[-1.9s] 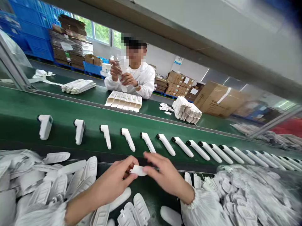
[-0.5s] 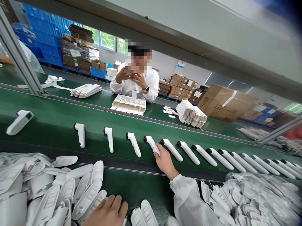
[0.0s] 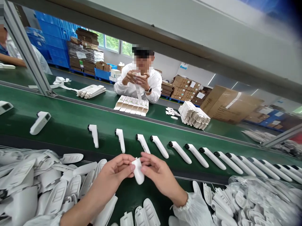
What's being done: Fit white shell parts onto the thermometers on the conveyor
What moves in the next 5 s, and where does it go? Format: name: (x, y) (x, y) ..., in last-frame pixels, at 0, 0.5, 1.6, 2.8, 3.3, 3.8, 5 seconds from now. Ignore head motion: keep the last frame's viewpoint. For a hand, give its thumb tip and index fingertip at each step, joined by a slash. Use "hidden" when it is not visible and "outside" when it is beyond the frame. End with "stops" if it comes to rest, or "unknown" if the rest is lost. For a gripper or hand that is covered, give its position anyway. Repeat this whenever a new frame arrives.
white plastic shell cover: (138, 171) (152, 149) (162, 169) stops
white plastic shell cover: hidden hidden (147, 147) (160, 161) stops
white plastic shell cover: hidden hidden hidden (140, 149) (145, 152) stops
left hand: (136, 164)/(136, 162) (106, 213)/(121, 198) (106, 204)/(117, 198) outside outside/(43, 198) (75, 207)/(78, 186) (6, 213)/outside
right hand: (144, 164)/(143, 153) (154, 151)/(153, 143) (150, 152)/(148, 143) (141, 150)/(142, 143) outside (128, 212)/(125, 192) outside

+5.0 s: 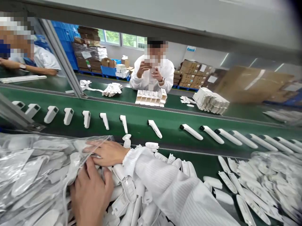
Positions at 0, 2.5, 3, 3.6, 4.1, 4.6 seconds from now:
white plastic shell cover: hidden (205, 136) (205, 135) (205, 133) (250, 130) (250, 130)
white plastic shell cover: hidden hidden hidden (199, 160) (232, 151) (205, 130)
white plastic shell cover: hidden hidden hidden (149, 162) (176, 147) (164, 134)
right hand: (89, 159)/(83, 151) (199, 138)/(197, 131) (203, 137)/(198, 129) (206, 138)/(200, 129) (192, 143)/(182, 140) (191, 132)/(189, 130)

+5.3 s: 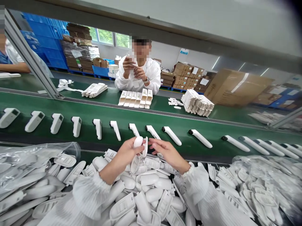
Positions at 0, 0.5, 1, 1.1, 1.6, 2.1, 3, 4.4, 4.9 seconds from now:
white plastic shell cover: (138, 143) (132, 146) (130, 139) (133, 135) (139, 144) (135, 147) (153, 138) (176, 137) hidden
white plastic shell cover: (145, 147) (164, 139) (168, 137) stops
white plastic shell cover: hidden hidden (136, 141) (141, 136) (161, 133) (164, 136) (200, 143) stops
white plastic shell cover: hidden hidden hidden hidden hidden hidden (139, 143) (162, 142) (173, 141)
left hand: (147, 147)/(146, 144) (134, 150)/(134, 146) (140, 141)/(139, 141) (141, 137)/(140, 137) (145, 149)/(147, 144) (135, 150)/(136, 153) (144, 143)/(142, 143) (156, 145)/(158, 146) (167, 163)/(169, 155)
right hand: (153, 145)/(148, 141) (165, 140)/(162, 135) (155, 138)/(155, 134) (149, 139)/(148, 138) (162, 134)/(163, 130) (167, 140)/(163, 133) (156, 138)/(154, 135) (168, 143)/(166, 140) (171, 141)/(170, 135)

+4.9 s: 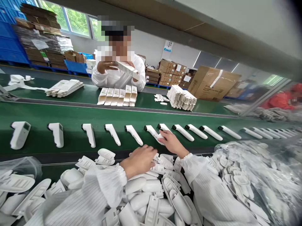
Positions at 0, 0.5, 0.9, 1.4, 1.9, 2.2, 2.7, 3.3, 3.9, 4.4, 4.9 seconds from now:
white plastic shell cover: hidden (145, 141) (152, 136) (161, 132) (166, 134) (165, 132) (166, 130) (166, 130) hidden hidden hidden
white plastic shell cover: hidden (136, 138) (137, 138) (130, 141) (139, 138) (144, 137) (154, 136) (165, 137) (171, 135) hidden hidden
white plastic shell cover: hidden hidden hidden hidden hidden hidden hidden (143, 152) (152, 143) (164, 136) hidden
white plastic shell cover: hidden hidden hidden hidden hidden hidden hidden hidden hidden (143, 162) (147, 143)
left hand: (154, 162)/(156, 153) (146, 138)/(144, 138) (139, 139)/(140, 137) (138, 138)/(133, 141) (137, 135)/(137, 136) (141, 136)/(139, 140) (150, 142)/(152, 144) (138, 152)/(140, 156) (152, 142)/(151, 141) (133, 169)/(137, 169) (151, 146)/(145, 144)
right hand: (158, 138)/(157, 132) (156, 134)/(158, 127) (152, 138)/(149, 134) (163, 133)/(163, 128) (170, 137)/(168, 133) (168, 136)/(165, 130) (157, 135)/(155, 133) (168, 137)/(164, 132) (171, 135)/(171, 128) (167, 139)/(164, 132) (153, 141)/(152, 132)

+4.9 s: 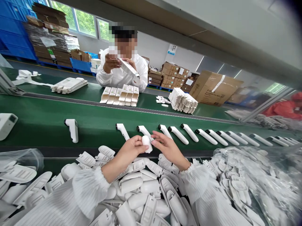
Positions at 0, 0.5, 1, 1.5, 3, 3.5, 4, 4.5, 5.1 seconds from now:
white plastic shell cover: (147, 143) (150, 139) (163, 138) (167, 138) hidden hidden hidden hidden hidden
white plastic shell cover: hidden hidden hidden hidden (152, 145) (165, 136) (144, 138) hidden hidden
white plastic shell cover: hidden hidden hidden hidden hidden hidden hidden (114, 152) (119, 142)
left hand: (150, 147)/(145, 145) (151, 147)/(149, 148) (139, 170)/(148, 168) (138, 170)/(144, 169) (151, 150)/(150, 147) (166, 148)/(164, 144) (161, 173)/(163, 172) (116, 154)/(110, 161) (76, 192)/(88, 184)
right hand: (153, 142)/(152, 133) (153, 140)/(152, 131) (165, 140)/(161, 134) (165, 139)/(164, 132) (169, 140)/(167, 132) (166, 136)/(166, 129) (145, 141)/(142, 134) (125, 151)/(122, 136) (116, 142)/(116, 134)

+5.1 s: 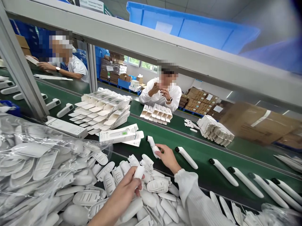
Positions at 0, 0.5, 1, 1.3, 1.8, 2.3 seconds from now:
white plastic shell cover: (156, 151) (159, 149) (171, 148) (171, 148) hidden hidden
right hand: (156, 151)/(155, 144) (161, 153)/(158, 144) (203, 183)/(203, 168) unknown

